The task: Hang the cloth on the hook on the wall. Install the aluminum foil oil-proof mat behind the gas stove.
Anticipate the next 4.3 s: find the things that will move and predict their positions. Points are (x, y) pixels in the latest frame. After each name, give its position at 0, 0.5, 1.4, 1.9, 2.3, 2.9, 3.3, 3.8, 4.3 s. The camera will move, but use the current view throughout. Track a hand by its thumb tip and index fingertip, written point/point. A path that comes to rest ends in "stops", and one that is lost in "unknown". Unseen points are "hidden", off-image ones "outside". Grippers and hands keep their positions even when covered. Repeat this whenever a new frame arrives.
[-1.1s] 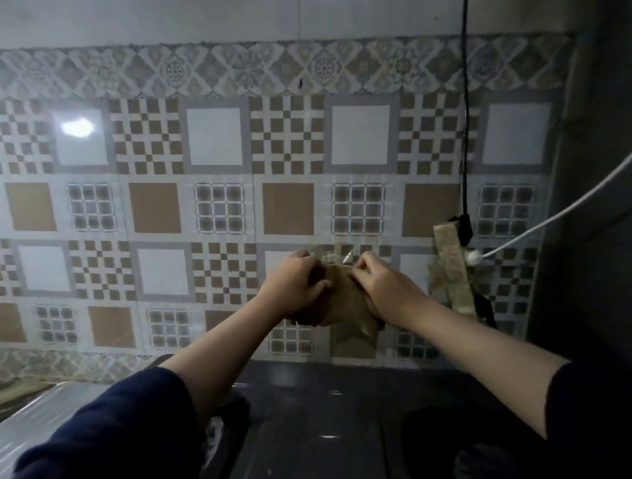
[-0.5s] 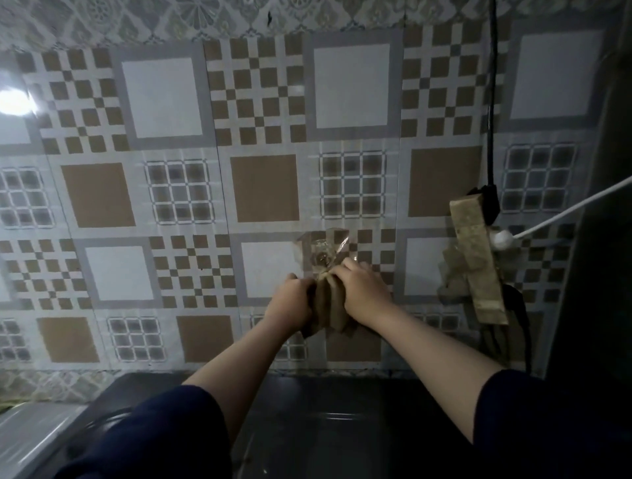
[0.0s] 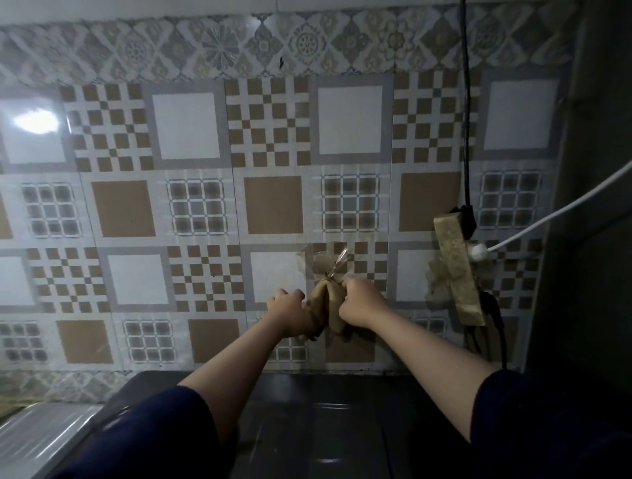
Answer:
aluminum foil oil-proof mat: (41, 437) (41, 437) (41, 437) outside outside outside outside (91, 308) (206, 296)
left hand: (317, 317)/(304, 295) (226, 334)/(213, 306) outside outside outside unknown
right hand: (344, 306)/(337, 296) (258, 331)/(253, 313) outside outside outside outside outside outside (100, 262)/(115, 265)

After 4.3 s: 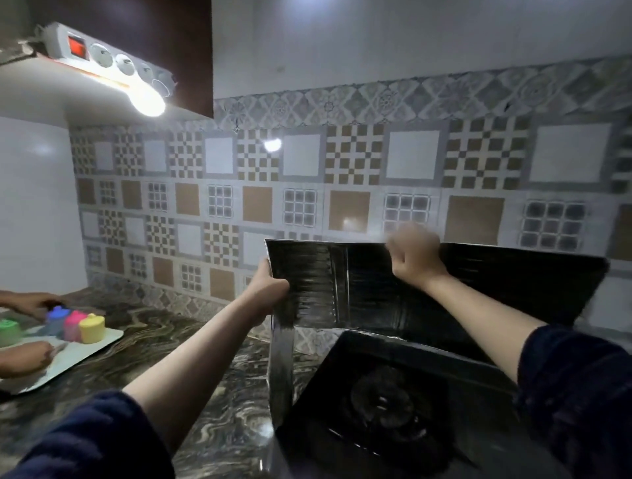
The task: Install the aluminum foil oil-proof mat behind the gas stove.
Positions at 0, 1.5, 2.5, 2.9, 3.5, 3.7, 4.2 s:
aluminum foil oil-proof mat: (370, 288) (427, 318) stops
left hand: (282, 290)/(284, 266) (360, 291)/(364, 291) (355, 285)/(354, 301) (363, 296)/(361, 307) (348, 299)/(343, 312) (357, 304)/(353, 316) (356, 309)/(355, 316)
right hand: (395, 248)/(395, 252) (454, 287)/(453, 292) (462, 289)/(470, 293) (490, 299)/(498, 293) (531, 318)/(560, 304) (530, 308)/(582, 303) (529, 315)/(582, 307)

